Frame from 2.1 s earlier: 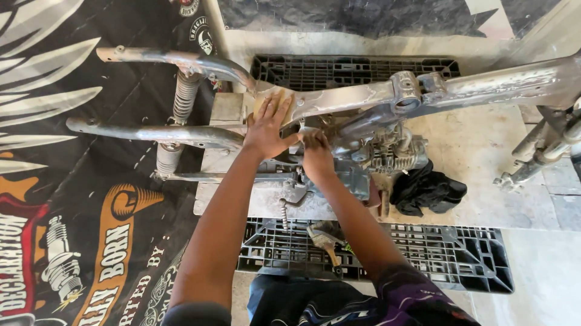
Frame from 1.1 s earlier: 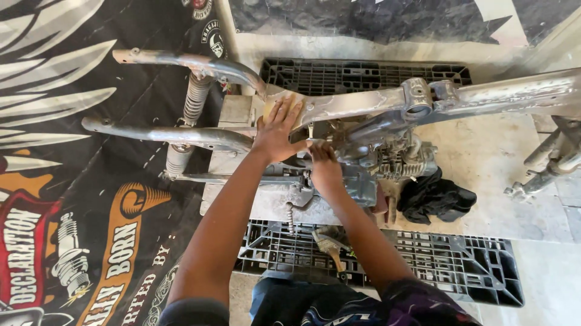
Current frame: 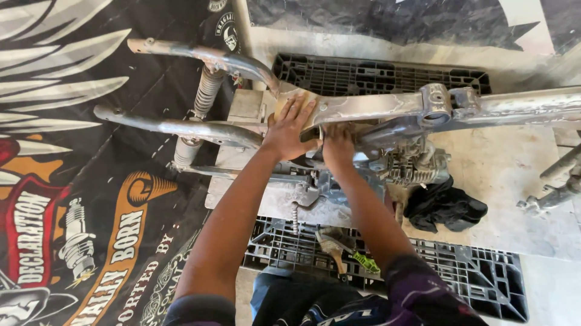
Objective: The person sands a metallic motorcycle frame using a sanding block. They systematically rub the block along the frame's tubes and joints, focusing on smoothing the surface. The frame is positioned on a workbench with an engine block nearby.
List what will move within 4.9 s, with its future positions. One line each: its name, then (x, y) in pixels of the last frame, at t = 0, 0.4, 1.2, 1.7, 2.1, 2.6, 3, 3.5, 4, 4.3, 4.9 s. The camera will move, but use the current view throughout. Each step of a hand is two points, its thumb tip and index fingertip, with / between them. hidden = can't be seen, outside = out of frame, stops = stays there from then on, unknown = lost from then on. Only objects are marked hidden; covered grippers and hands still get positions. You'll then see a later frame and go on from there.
reddish-brown folded sandpaper: (337, 129) (330, 140) (337, 129) (333, 129) (329, 144) (321, 149) (319, 162) (343, 153) (334, 170) (311, 184) (334, 213)
right hand: (328, 142)/(330, 132) (318, 155)/(321, 143) (329, 141)/(330, 129) (323, 139)/(327, 124) (327, 164)/(320, 147) (329, 171)/(316, 158) (323, 182)/(307, 164) (340, 180)/(337, 157) (332, 186)/(330, 167) (312, 187)/(304, 197) (335, 216)/(334, 207)

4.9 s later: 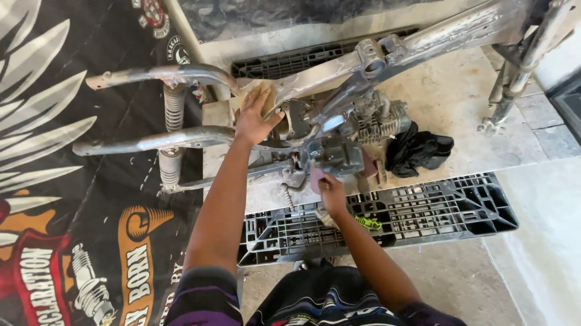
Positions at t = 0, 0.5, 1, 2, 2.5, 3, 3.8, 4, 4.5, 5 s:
reddish-brown folded sandpaper: (319, 179) (342, 95) (323, 108) (333, 99) (322, 104) (348, 101) (316, 116) (310, 129) (309, 128) (302, 131)
left hand: (283, 115)/(270, 91) (283, 116)/(270, 89) (278, 113)/(263, 91) (290, 120)/(271, 86) stops
right hand: (320, 182)/(317, 174) (340, 108)/(339, 100) (319, 120)/(317, 114) (331, 132)/(328, 102) (326, 126)/(317, 108) (335, 117)/(337, 98) (310, 122)/(310, 119) (306, 138)/(298, 130) (308, 137)/(301, 129) (305, 140)/(291, 130)

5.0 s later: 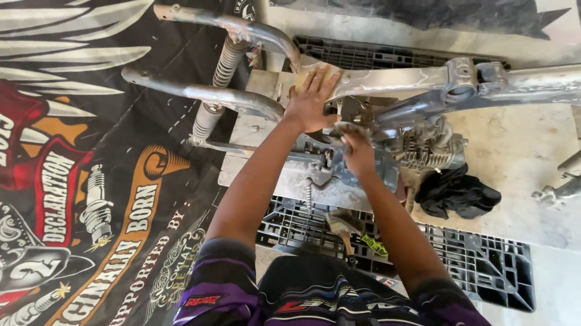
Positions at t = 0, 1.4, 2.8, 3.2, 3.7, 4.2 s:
reddish-brown folded sandpaper: (350, 130) (376, 155) (381, 138) (384, 135) (388, 145) (384, 145)
right hand: (349, 140)/(339, 126) (383, 150)/(386, 152) (375, 135)/(374, 141) (395, 130)/(390, 133) (385, 137)/(394, 140) (390, 142)/(396, 147)

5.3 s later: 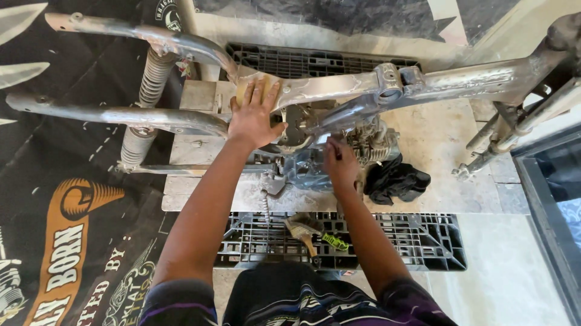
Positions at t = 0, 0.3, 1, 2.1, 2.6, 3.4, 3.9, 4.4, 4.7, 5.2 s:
right hand: (328, 146)/(334, 146) (324, 140)/(327, 140) (335, 135)/(333, 137) (330, 143)/(329, 132) (321, 146)/(328, 136) (333, 145)/(326, 140) (326, 156)/(324, 132) (325, 154)/(334, 131) (327, 158)/(326, 134) (337, 152)/(329, 133)

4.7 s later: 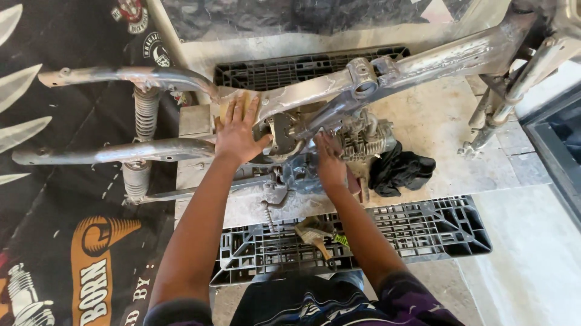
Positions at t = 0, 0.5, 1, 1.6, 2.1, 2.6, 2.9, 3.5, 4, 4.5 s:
reddish-brown folded sandpaper: (330, 142) (329, 139) (318, 145) (339, 136) (340, 138) (348, 143) (336, 133) (346, 144) (338, 131) (338, 135)
right hand: (321, 159)/(315, 135) (327, 152)/(315, 134) (317, 160)/(303, 142) (339, 150)/(351, 121) (338, 149)/(352, 120) (352, 158)/(371, 134) (333, 146)/(347, 122) (349, 152)/(366, 129) (333, 127)/(338, 121) (336, 134)/(340, 134)

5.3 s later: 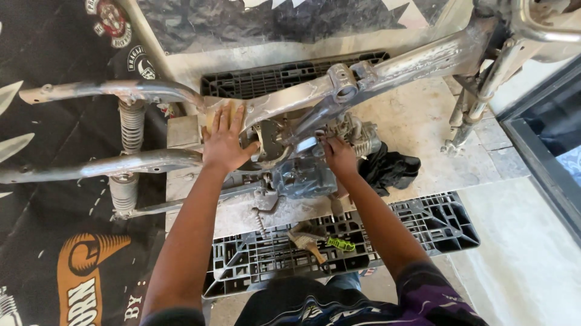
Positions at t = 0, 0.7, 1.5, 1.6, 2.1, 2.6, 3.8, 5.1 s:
reddish-brown folded sandpaper: (323, 136) (326, 139) (334, 159) (335, 163) (347, 161) (364, 101) (441, 53) (417, 55)
left hand: (260, 146)/(242, 108) (259, 150)/(242, 109) (259, 146)/(243, 107) (260, 146)/(243, 107) (262, 146)/(245, 108) (261, 146)/(243, 108) (259, 140)/(237, 105) (265, 117)/(246, 102)
right hand: (324, 140)/(323, 142) (325, 144)/(325, 145) (327, 158)/(329, 156) (338, 163)/(340, 157) (356, 163)/(358, 163) (377, 92)/(376, 96) (425, 63)/(451, 41) (398, 56)/(429, 42)

